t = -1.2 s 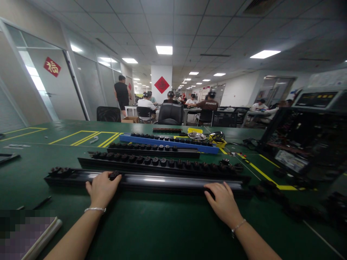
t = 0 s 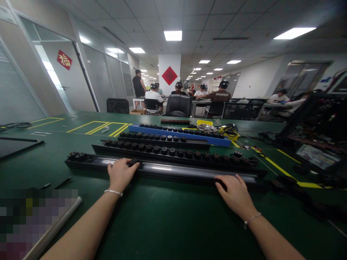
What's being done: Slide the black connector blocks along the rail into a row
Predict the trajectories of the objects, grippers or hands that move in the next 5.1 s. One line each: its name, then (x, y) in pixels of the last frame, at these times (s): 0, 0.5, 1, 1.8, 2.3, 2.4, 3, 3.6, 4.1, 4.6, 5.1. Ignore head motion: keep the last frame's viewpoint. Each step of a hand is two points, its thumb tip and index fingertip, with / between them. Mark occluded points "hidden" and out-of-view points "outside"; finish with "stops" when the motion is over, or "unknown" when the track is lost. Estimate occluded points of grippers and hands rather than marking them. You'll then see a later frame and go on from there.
black connector block: (133, 162) (133, 162) (135, 162) (137, 163) (137, 163) (137, 162) (138, 162) (139, 162) (141, 162) (144, 164) (147, 165)
left hand: (138, 162)/(133, 163) (138, 162)/(133, 162) (140, 163)/(134, 163) (141, 163)/(136, 163) (141, 163)/(136, 163) (142, 163)/(136, 163) (143, 163)/(138, 163) (143, 163)/(139, 163) (143, 164)/(139, 164) (146, 165)/(142, 164) (147, 166)/(145, 164)

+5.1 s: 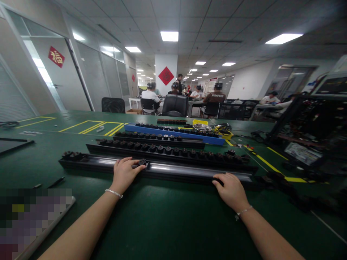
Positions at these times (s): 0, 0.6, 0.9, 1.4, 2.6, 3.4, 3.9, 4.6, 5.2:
black connector block: (143, 163) (146, 164) (149, 164) (151, 164) (153, 165) (155, 165) (157, 165) (159, 166) (161, 166)
left hand: (143, 165)/(141, 163) (145, 166)/(143, 164) (147, 167)/(145, 165) (149, 169)/(148, 166) (150, 171)/(150, 167) (152, 172)/(152, 167) (153, 174)/(154, 167) (154, 178)/(155, 169) (155, 182)/(157, 170)

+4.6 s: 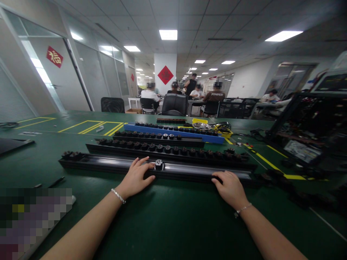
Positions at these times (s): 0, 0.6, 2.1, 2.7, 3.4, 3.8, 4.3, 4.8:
black connector block: (159, 165) (161, 165) (166, 166) (167, 166) (169, 166) (170, 165) (173, 166) (178, 166)
left hand: (153, 176)/(155, 168) (155, 180)/(157, 169) (160, 185)/(163, 169) stops
right hand: (214, 178)/(212, 177) (214, 178)/(212, 177) (211, 179)/(207, 176) (183, 181)/(176, 170) (177, 179)/(171, 171) (179, 179)/(173, 171) (181, 178)/(175, 172) (185, 178)/(180, 172)

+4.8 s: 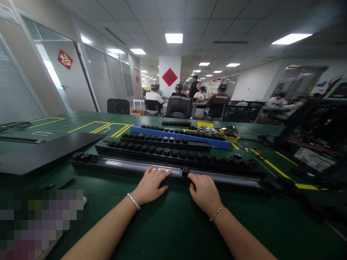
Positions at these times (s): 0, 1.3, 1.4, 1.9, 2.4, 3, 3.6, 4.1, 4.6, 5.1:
black connector block: (185, 171) (195, 173) (195, 172) (196, 172) (197, 173) (198, 173) (202, 173) (204, 174) (205, 174) (208, 174)
right hand: (192, 183)/(187, 177) (204, 188)/(198, 178) (205, 188)/(198, 178) (206, 188)/(198, 178) (205, 187)/(199, 179) (207, 185)/(201, 180) (210, 185)/(204, 181) (212, 183)/(207, 181) (213, 183)/(209, 181) (216, 182)/(212, 182)

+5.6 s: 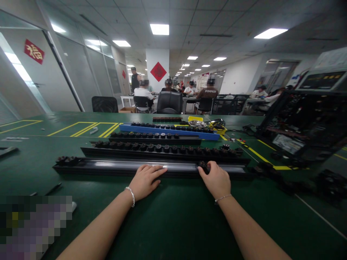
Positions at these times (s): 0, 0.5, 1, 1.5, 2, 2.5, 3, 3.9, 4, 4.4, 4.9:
black connector block: (204, 166) (208, 167) (210, 167) (214, 167) (216, 167) (219, 167) (222, 167) (230, 167) (230, 167) (235, 168) (237, 168)
right hand: (201, 168)/(207, 167) (205, 167)/(208, 167) (207, 167)/(210, 166) (210, 167)/(213, 166) (213, 167)/(215, 166) (216, 167)/(219, 167) (218, 167)/(222, 166) (226, 166)/(231, 166) (226, 166)/(231, 166) (231, 166)/(236, 166) (233, 166)/(237, 166)

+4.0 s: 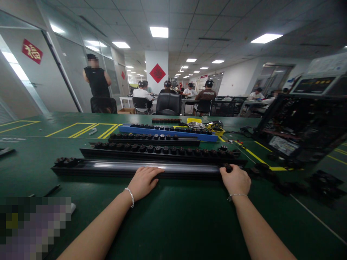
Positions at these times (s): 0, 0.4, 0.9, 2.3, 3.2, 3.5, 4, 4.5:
black connector block: (228, 168) (233, 169) (235, 169) (247, 169) (257, 170) (260, 170) (259, 169) hidden
left hand: (156, 180)/(164, 171) (156, 180)/(164, 171) (156, 180)/(164, 171) (156, 180)/(164, 171) (156, 180)/(163, 171) (156, 180)/(163, 171) (155, 176)/(160, 169) (116, 160)/(106, 154)
right hand: (224, 167)/(229, 167) (229, 168)/(234, 167) (230, 167)/(235, 167) (242, 168)/(245, 168) (246, 169)/(253, 168) (251, 169)/(258, 168) (252, 169)/(255, 166) (256, 166)/(254, 163)

